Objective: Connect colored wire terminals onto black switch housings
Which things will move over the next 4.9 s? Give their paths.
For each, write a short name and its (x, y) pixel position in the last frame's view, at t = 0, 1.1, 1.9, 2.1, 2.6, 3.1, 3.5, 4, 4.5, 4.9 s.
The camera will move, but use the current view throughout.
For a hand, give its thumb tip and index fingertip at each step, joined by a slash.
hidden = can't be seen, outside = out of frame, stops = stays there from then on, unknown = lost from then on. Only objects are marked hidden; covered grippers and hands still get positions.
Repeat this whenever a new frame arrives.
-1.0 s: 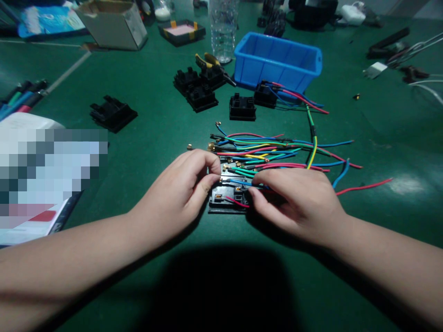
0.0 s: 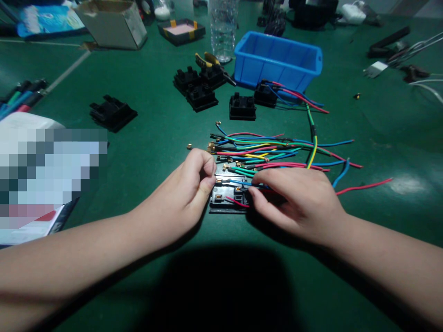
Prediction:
left hand: (211, 177)/(211, 179) (210, 175)/(207, 186) (202, 179)/(203, 193) (202, 184)/(202, 195) (201, 188)/(198, 191) unknown

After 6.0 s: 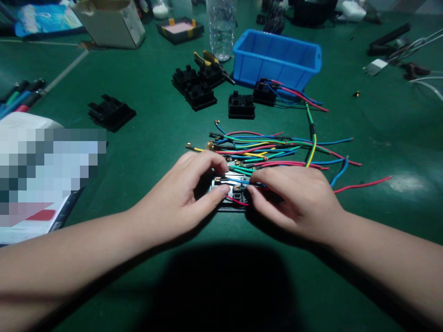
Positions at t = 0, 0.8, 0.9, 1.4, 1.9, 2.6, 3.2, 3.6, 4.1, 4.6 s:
black switch housing with red wires: (230, 196) (227, 199) (228, 201) (227, 200) (226, 204) stops
blue wire with brass terminal: (244, 183) (244, 188) (244, 190) (243, 191) stops
green wire with brass terminal: (244, 172) (244, 172) (244, 172) (244, 172) (244, 172) (244, 172) (244, 172) (244, 172) (244, 172) (235, 178)
left hand: (226, 187)/(226, 176) (233, 201)/(231, 186) (233, 204)/(230, 190) (236, 203)/(227, 187) (229, 185)/(221, 180) (227, 179)/(226, 169) (225, 176)/(229, 170) (223, 174)/(229, 173) (222, 174)/(229, 174) (227, 181)/(235, 174)
right hand: (252, 189)/(254, 195) (271, 178)/(253, 165) (269, 177)/(255, 173) (260, 175)/(252, 179) (260, 176)/(253, 181) (258, 176)/(245, 171) (257, 176)/(244, 168) (256, 177)/(248, 177) (255, 178)/(245, 178) (252, 182)/(238, 178)

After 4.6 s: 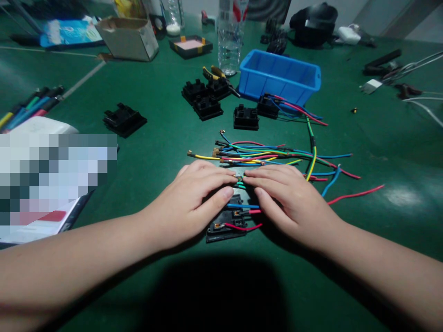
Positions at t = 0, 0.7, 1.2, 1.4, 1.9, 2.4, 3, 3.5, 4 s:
black switch housing with red wires: (227, 220) (227, 220) (227, 220) (227, 220) (227, 220) (228, 219) (226, 204) stops
blue wire with brass terminal: (243, 207) (243, 207) (243, 207) (243, 207) (243, 207) (239, 209) (238, 192) stops
green wire with brass terminal: (240, 186) (240, 188) (244, 192) (244, 192) (238, 194) (242, 194) (246, 200) stops
left hand: (233, 189)/(239, 183) (227, 188)/(242, 181) (232, 197)/(238, 192) (231, 196)/(237, 193) (226, 195)/(231, 196) (248, 234)/(240, 195) (238, 212)/(238, 183) (240, 212)/(238, 187) (239, 211)/(237, 188)
right hand: (257, 191)/(243, 186) (261, 197)/(246, 194) (262, 202)/(245, 203) (261, 202)/(245, 204) (261, 207)/(241, 201) (264, 204)/(242, 200) (263, 206)/(245, 202) (262, 210)/(247, 207) (261, 212)/(249, 210)

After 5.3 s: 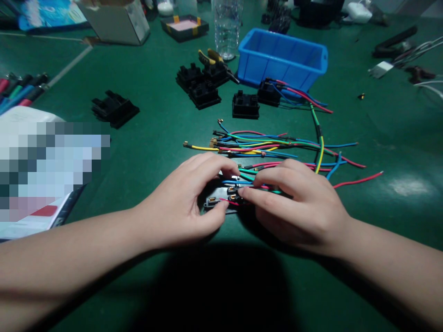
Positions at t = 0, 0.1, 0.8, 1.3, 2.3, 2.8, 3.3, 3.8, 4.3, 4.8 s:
left hand: (225, 198)/(237, 178) (225, 198)/(236, 178) (225, 198)/(236, 179) (226, 197)/(237, 180) (233, 190)/(236, 178) (232, 189)/(234, 177) (232, 190)/(234, 177) (226, 184)/(234, 178) (217, 202)/(227, 208) (219, 199)/(227, 209)

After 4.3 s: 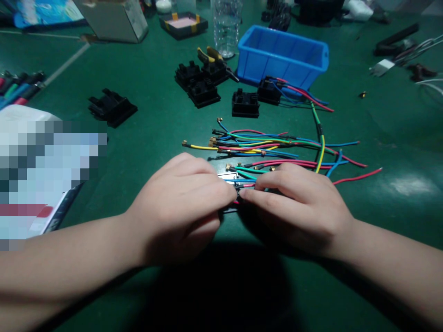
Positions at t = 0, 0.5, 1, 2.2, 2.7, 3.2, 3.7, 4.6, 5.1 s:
black switch housing with red wires: (233, 199) (232, 200) (233, 200) (231, 202) (231, 201) (231, 201) (231, 203) (228, 197) (224, 195)
left hand: (216, 203)/(227, 209) (219, 199)/(227, 209) (216, 195)/(227, 207) (215, 194)/(229, 204) (215, 194)/(229, 203) (215, 195)/(229, 204) (219, 196)/(232, 206) (213, 205)/(230, 210) (210, 193)/(224, 177)
right hand: (259, 200)/(244, 197) (256, 202)/(245, 201) (256, 208)/(240, 205) (256, 208)/(241, 202) (257, 201)/(244, 197) stops

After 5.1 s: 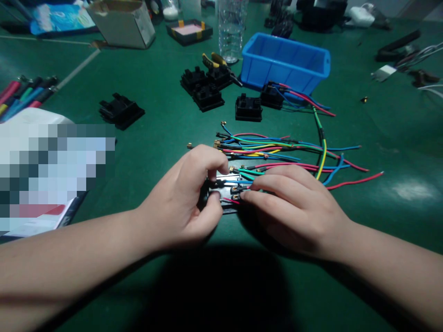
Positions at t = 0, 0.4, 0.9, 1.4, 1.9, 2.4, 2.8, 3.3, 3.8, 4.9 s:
left hand: (214, 194)/(228, 179) (214, 192)/(241, 183) (213, 196)/(236, 181) (213, 202)/(239, 182) (213, 206)/(243, 185) (216, 211)/(249, 190) (215, 199)/(238, 179) (217, 203)/(240, 179) (215, 179)/(228, 165) (218, 188)/(237, 173)
right hand: (260, 205)/(244, 200) (258, 205)/(244, 201) (258, 206)/(245, 202) (259, 206)/(246, 203) (253, 204)/(242, 192) (254, 203)/(244, 188) (256, 202)/(245, 189) (255, 202)/(245, 189) (255, 202)/(245, 190) (255, 204)/(243, 193)

